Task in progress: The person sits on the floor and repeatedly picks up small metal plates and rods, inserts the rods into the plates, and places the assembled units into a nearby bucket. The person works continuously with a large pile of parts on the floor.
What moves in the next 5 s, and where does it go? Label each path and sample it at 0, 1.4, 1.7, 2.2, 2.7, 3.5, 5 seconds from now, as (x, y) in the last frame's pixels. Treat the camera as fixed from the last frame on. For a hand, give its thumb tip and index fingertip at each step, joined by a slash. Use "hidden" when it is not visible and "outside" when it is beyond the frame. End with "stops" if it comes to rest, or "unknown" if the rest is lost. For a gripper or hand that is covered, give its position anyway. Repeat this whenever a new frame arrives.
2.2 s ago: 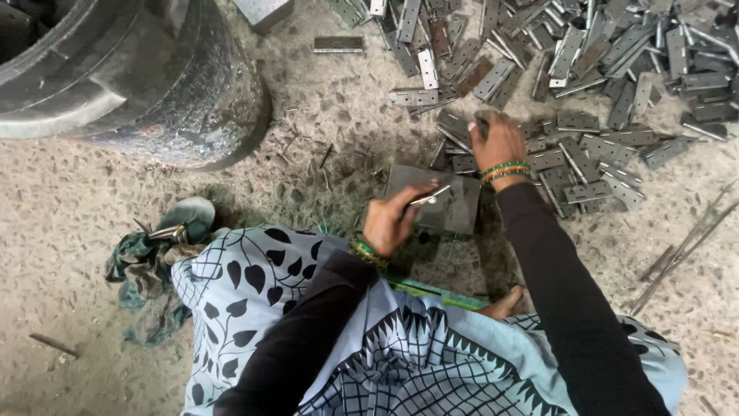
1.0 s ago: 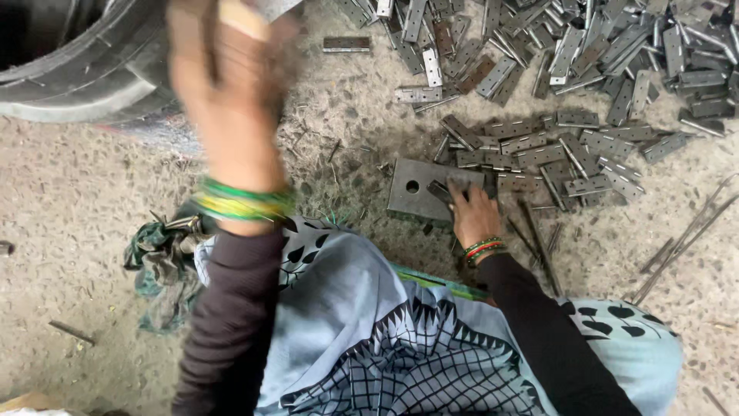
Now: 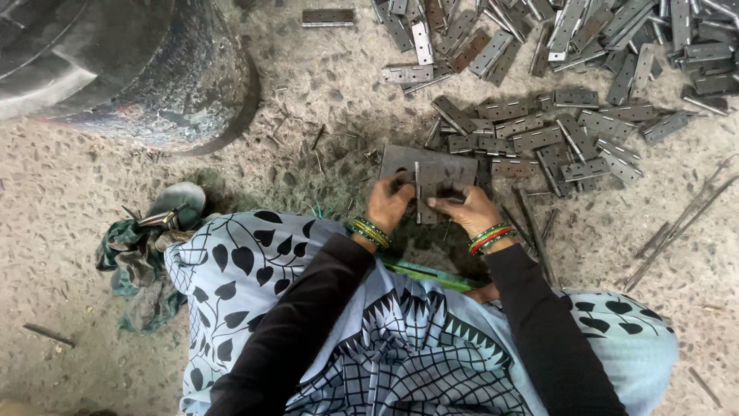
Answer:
metal hinge: (434, 190) (452, 157) (443, 151) (475, 152) (412, 178) (418, 179) (385, 132)
left hand: (408, 184)/(409, 174) (416, 186)/(415, 178) (414, 184)/(415, 177) (414, 185)/(418, 176) (413, 172)/(417, 174) (407, 176)/(410, 178) (351, 153)/(339, 160)
right hand: (427, 199)/(431, 189) (441, 185)/(460, 173) (440, 179)/(461, 166) (472, 182)/(470, 174) (424, 195)/(430, 188) (438, 182)/(432, 181) (410, 146)/(425, 142)

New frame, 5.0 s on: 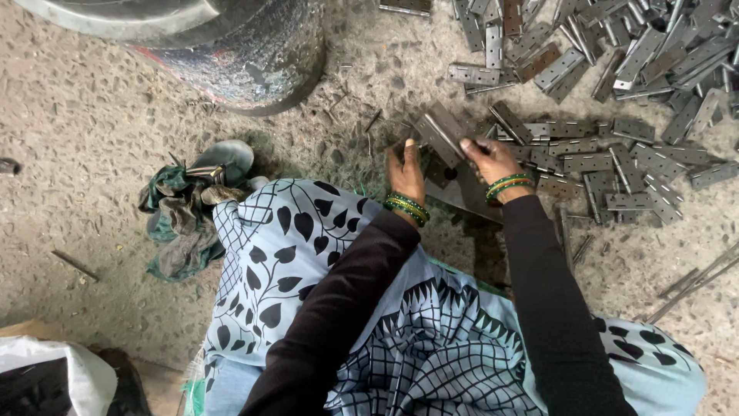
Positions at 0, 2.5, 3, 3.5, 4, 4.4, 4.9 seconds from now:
metal hinge: (441, 133) outside hidden hidden hidden hidden hidden
metal hinge: (509, 122) (502, 121) (505, 155) (503, 184) (461, 187) (463, 174) (450, 160)
left hand: (409, 146)/(389, 152) outside (446, 180)/(448, 168) (449, 180)/(447, 169) (460, 175)/(450, 175) (446, 157)/(456, 164) (448, 148)/(453, 149)
right hand: (465, 151)/(477, 150) (509, 139)/(520, 120) (523, 148)/(517, 159) (512, 185)/(494, 208) (470, 195)/(469, 203) (488, 177)/(481, 176) (565, 184)/(581, 162)

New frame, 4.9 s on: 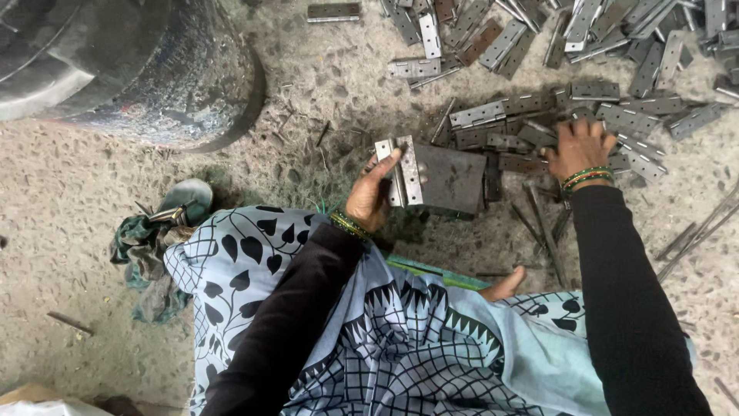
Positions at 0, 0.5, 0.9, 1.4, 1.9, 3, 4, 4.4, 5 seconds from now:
metal hinge: (398, 171) (394, 167) (395, 169) (376, 162) (384, 158) (384, 166) hidden hidden hidden
metal hinge: (574, 125) (520, 129) (417, 151) (411, 129) (466, 146) (419, 167) hidden hidden hidden
metal hinge: hidden (593, 139) (593, 139) (593, 139) (593, 139) (593, 139) (578, 113) (447, 170) (421, 175)
left hand: (396, 158)/(405, 154) (406, 159)/(399, 159) (417, 172)/(399, 164) (393, 162)/(397, 164) (403, 166)/(406, 166) (412, 170)/(410, 161) (406, 165)/(407, 160) (411, 170)/(411, 165) (425, 174)/(411, 185)
right hand: (547, 158)/(560, 132) (508, 168)/(515, 135) (458, 180)/(472, 171) (408, 150)/(433, 136) (458, 171)/(466, 166) (452, 174)/(443, 171) (580, 128)/(583, 126) (466, 194)/(468, 156) (427, 199)/(443, 180)

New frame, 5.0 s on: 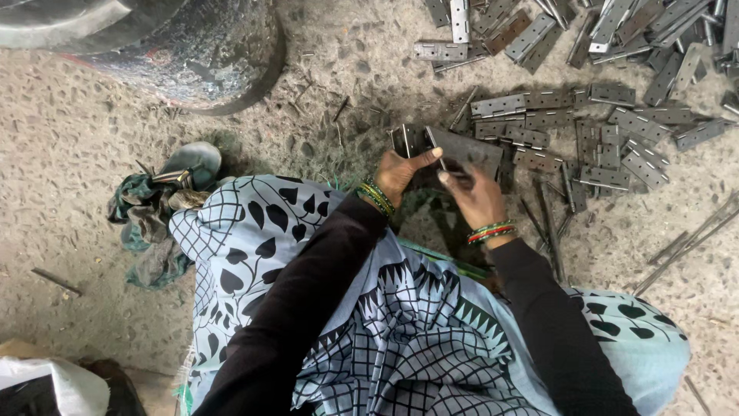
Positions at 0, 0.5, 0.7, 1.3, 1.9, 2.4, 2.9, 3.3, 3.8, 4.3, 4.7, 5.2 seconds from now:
metal hinge: (439, 153) (450, 141) hidden hidden hidden hidden hidden hidden hidden hidden hidden hidden
metal hinge: (537, 161) (537, 161) (537, 161) (527, 136) (478, 130) (440, 158) hidden hidden hidden hidden hidden hidden
metal hinge: (605, 177) (605, 177) (605, 177) (605, 177) (605, 177) (605, 177) (605, 177) (595, 176) (625, 105) (471, 160) (452, 158) (455, 153)
left hand: (439, 155)/(422, 166) (418, 141)/(419, 145) (425, 141)/(429, 149) (425, 149)/(426, 145) (429, 149)/(427, 151) (431, 154)/(424, 158) (428, 144)/(430, 150) (422, 142)/(423, 141) (427, 144)/(425, 144) (428, 146)/(423, 145) (444, 156)/(432, 163) (441, 154)/(432, 143)
right hand: (438, 181)/(454, 164) (466, 158)/(463, 156) (450, 177)/(447, 166) (529, 144)/(548, 129) (482, 167)/(488, 161) (452, 174)/(454, 175) (427, 189)/(436, 164) (596, 191)/(616, 163) (615, 130)/(640, 108) (464, 176)/(485, 153) (444, 179)/(465, 159) (465, 162)/(459, 164)

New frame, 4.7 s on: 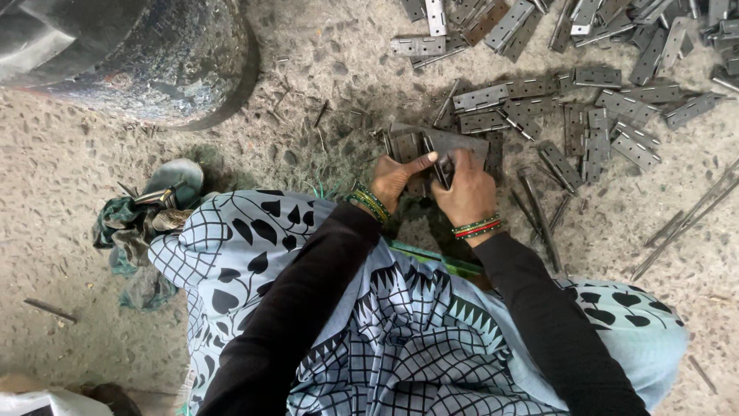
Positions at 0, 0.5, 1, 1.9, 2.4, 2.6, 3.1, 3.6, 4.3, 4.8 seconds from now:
metal hinge: (559, 166) (559, 166) (559, 166) (458, 151) (454, 153) (440, 154) (437, 156) hidden hidden hidden
metal hinge: (574, 129) (574, 129) (574, 129) (574, 129) (574, 129) (574, 129) (574, 129) (574, 129) (571, 118) (575, 94)
left hand: (432, 158)/(422, 165) (429, 156)/(421, 144) (419, 147)/(417, 143) (410, 142)/(412, 137) (418, 150)/(412, 150) (428, 156)/(415, 165) (422, 157)/(418, 147) (417, 146)/(419, 145) (411, 137)/(409, 128) (410, 134)/(407, 127)
right hand: (435, 180)/(455, 159) (455, 162)/(449, 163) (442, 176)/(438, 165) (467, 168)/(467, 127) (458, 167)/(477, 157) (442, 172)/(455, 165) (451, 158)/(454, 156) (427, 172)/(431, 160) (566, 135)/(583, 130) (563, 128)/(612, 86)

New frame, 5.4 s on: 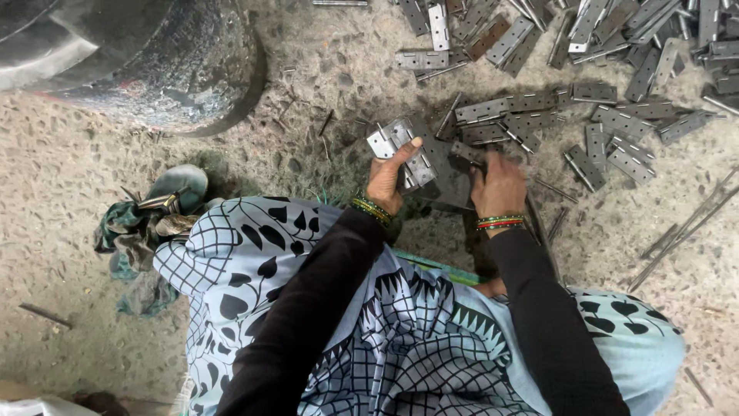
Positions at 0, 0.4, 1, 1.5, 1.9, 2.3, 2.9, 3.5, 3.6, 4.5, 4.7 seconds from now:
metal hinge: (469, 154) (449, 146) hidden hidden hidden hidden hidden hidden hidden hidden hidden
stack of metal hinges: (401, 153) (417, 155) (443, 161) (443, 164) (446, 167) (447, 168) (451, 165) (439, 173) (454, 161) (224, 88) outside
long steel bolt used as hammer: hidden hidden (531, 189) (595, 139) (451, 177) (635, 223) (462, 170) (476, 178) (511, 153) hidden hidden
left hand: (418, 145)/(414, 140) (435, 161)/(434, 146) (459, 188)/(460, 160) (452, 189)/(457, 156) (451, 189)/(453, 152) (453, 189)/(456, 159) (457, 184)/(456, 157) (452, 184)/(453, 154) (453, 185)/(453, 160) (243, 122)/(219, 63) outside
right hand: (473, 171)/(487, 157) (449, 163)/(466, 135) (521, 194)/(544, 179) (594, 146)/(595, 146) (454, 194)/(457, 216) (548, 232)/(544, 197) (455, 197)/(463, 213) (491, 197)/(490, 221) (521, 203)/(509, 225) (598, 199)/(581, 213) (555, 197)/(582, 207)

